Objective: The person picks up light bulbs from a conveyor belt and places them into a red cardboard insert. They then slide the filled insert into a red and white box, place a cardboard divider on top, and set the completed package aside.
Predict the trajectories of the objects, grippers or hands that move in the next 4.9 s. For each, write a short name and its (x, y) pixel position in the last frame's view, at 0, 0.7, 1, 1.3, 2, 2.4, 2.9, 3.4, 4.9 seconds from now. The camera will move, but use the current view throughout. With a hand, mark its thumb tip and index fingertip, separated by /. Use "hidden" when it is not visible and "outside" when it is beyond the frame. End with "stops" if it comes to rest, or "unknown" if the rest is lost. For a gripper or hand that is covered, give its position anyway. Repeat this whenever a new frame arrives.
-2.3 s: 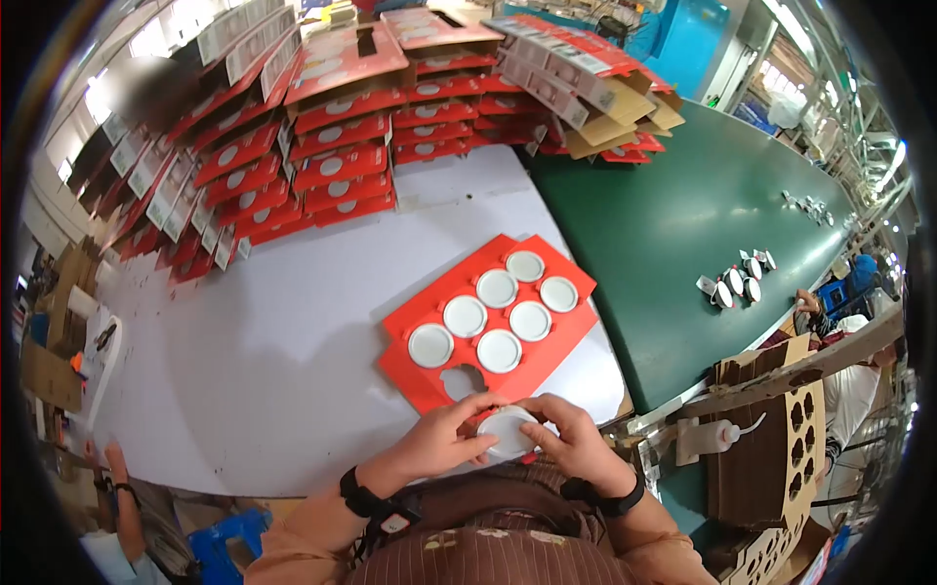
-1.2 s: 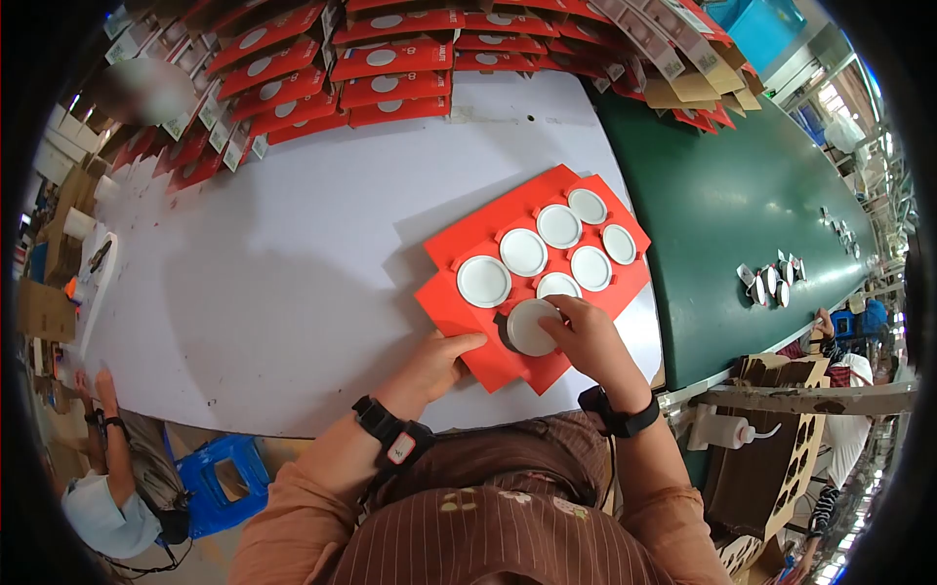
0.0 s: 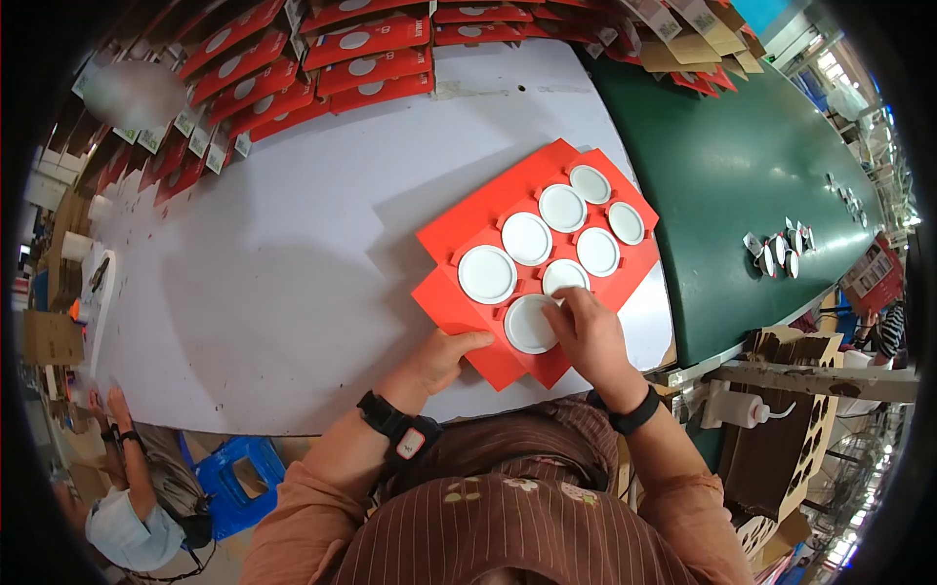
round white light bulb: (531, 323) (527, 322) (526, 322) (526, 324) (537, 340) (535, 340) (556, 370) (571, 399) (571, 416)
red cardboard insert: (539, 263) (543, 262) (544, 263) (547, 264) (559, 266) (556, 263) (549, 272) (560, 301) (557, 297)
left hand: (489, 335)/(492, 303) (490, 343)/(496, 304) (499, 346)/(511, 316) (502, 347)/(512, 316) (419, 298)/(416, 289) (551, 192)/(506, 186) (539, 215)/(532, 216) (539, 241)/(525, 223) (536, 218)/(516, 227)
right hand: (551, 309)/(556, 298) (550, 312)/(565, 305) (551, 316)/(561, 311) (549, 336)/(558, 320) (640, 293)/(661, 276) (623, 253)/(645, 242) (605, 232)/(600, 222) (612, 224)/(606, 225) (628, 247)/(620, 211)

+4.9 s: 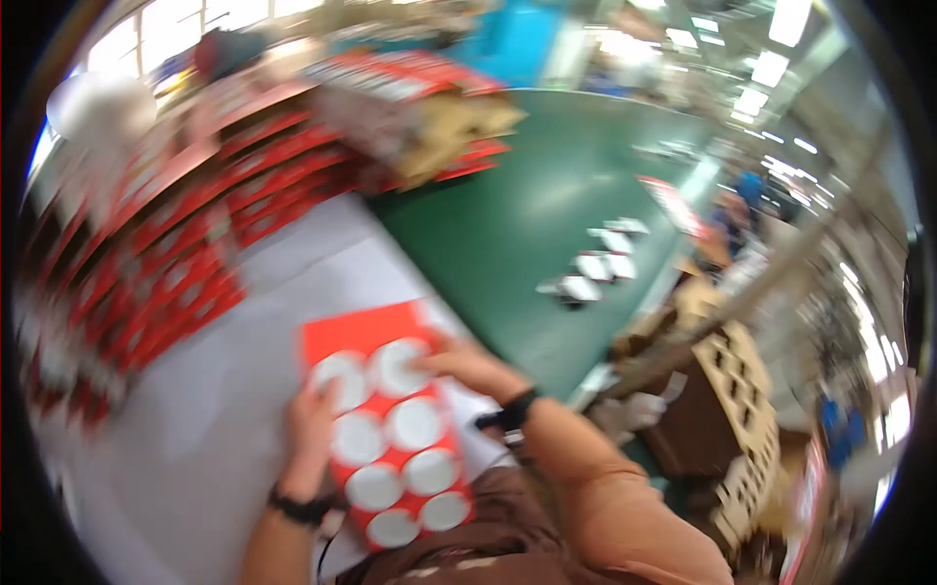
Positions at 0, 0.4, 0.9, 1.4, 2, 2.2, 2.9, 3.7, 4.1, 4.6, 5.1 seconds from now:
round white light bulb: (445, 512) (450, 510) (431, 508) (431, 511) (430, 509) (425, 509) (428, 509) (430, 508) (434, 509) (421, 512) (419, 509)
red cardboard insert: (387, 429) (404, 432) (401, 428) (398, 428) (395, 426) (391, 426) (396, 424) (384, 431) (377, 439) (361, 452) (360, 452)
red and white Xanlite box: (403, 80) (403, 80) (403, 80) (403, 80) (403, 80) (403, 80) (403, 80) (403, 80) (403, 80) (403, 80) (378, 81)
left hand: (335, 381)/(330, 391) (354, 386)/(345, 390) (361, 386)/(351, 378) (365, 382)/(347, 376) (355, 382)/(338, 379) (355, 382)/(338, 379) (357, 381)/(341, 380) (340, 376)/(299, 338) (330, 386)/(290, 348) (307, 399)/(287, 386) (307, 403)/(287, 390)
right hand: (413, 367)/(407, 337) (427, 360)/(409, 303) (428, 362)/(419, 314) (414, 368)/(412, 316) (421, 349)/(428, 308) (415, 355)/(406, 309) (411, 362)/(424, 298) (409, 368)/(426, 322) (380, 368)/(397, 314) (401, 284)/(401, 270) (427, 135)/(433, 121)

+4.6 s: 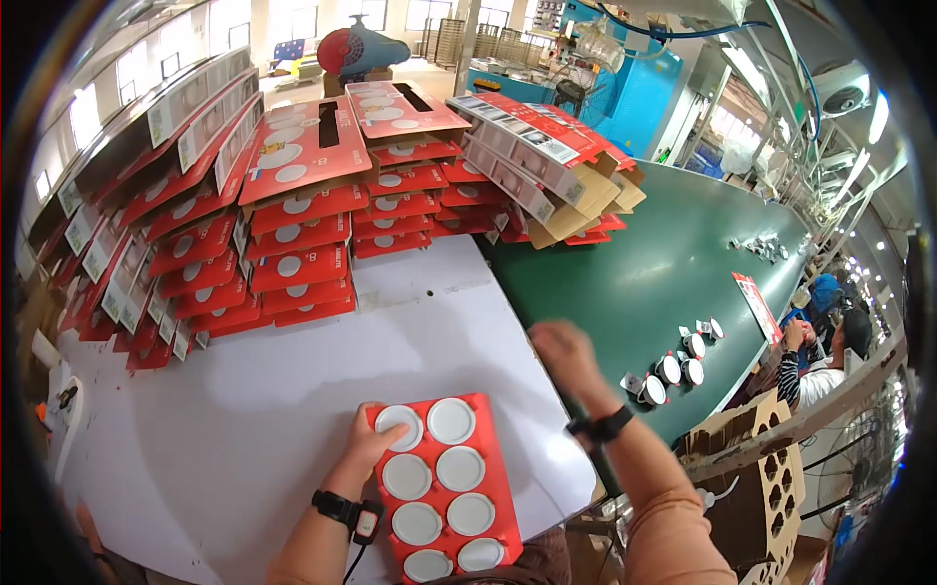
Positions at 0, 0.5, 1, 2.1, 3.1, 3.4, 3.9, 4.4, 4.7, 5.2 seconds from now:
round white light bulb: (480, 554) (476, 550) (482, 553) (483, 570) (512, 580) (516, 580) (515, 575) stops
red cardboard insert: (441, 487) (435, 485) (438, 492) (435, 510) (489, 512) (501, 512) (500, 508) (501, 504) (503, 505) (493, 504)
red and white Xanlite box: (533, 135) (528, 134) (678, 275) (536, 339) (515, 362) (525, 368) (524, 371) (517, 371) (525, 371) (504, 375)
left hand: (406, 426)/(386, 407) (401, 429)/(381, 409) (396, 433)/(377, 417) (391, 445)/(371, 426) (478, 442)/(447, 407) (484, 445)/(458, 413) (480, 447)/(458, 445) (478, 436)/(487, 411) (479, 436)/(491, 418) (457, 442)/(467, 431)
right hand: (532, 347)/(533, 333) (579, 208)/(586, 196) (761, 323)/(757, 324) (539, 382)/(543, 378) (524, 417)/(531, 414) (535, 423)/(540, 418) (539, 428)/(540, 421) (570, 461)/(573, 442) (553, 462)/(549, 466) (539, 452)/(538, 469)

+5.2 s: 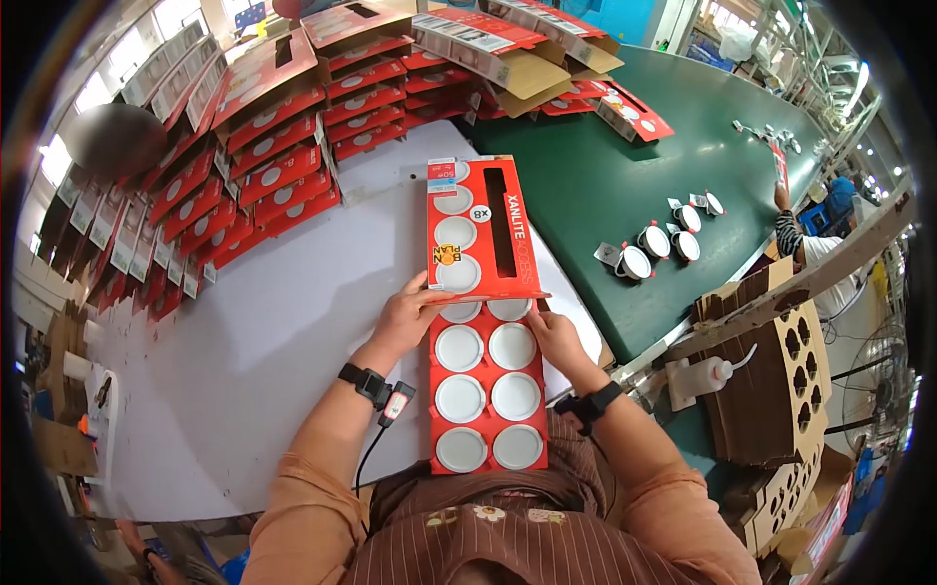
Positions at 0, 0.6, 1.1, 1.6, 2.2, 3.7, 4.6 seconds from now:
round white light bulb: (517, 448) (515, 444) (512, 428) (504, 387) (492, 387) (455, 392) (450, 401)
red cardboard insert: (488, 371) (485, 409) (485, 401) (479, 363) (460, 369) (438, 380) (428, 387)
red and white Xanlite box: (479, 228) (479, 272) (476, 268) (463, 239) (456, 238) (459, 280) (452, 283)
left hand: (441, 304)/(450, 292) (439, 380)/(421, 355) (462, 414)/(433, 396) (454, 366)/(430, 352) (441, 405)/(433, 423) (434, 389)/(406, 348) (385, 382)/(355, 359)
right hand: (531, 311)/(535, 333) (531, 388)/(540, 388) (516, 412)/(539, 392) (513, 366)/(522, 349) (522, 299)/(507, 273) (488, 351)/(486, 343) (498, 370)/(484, 350)

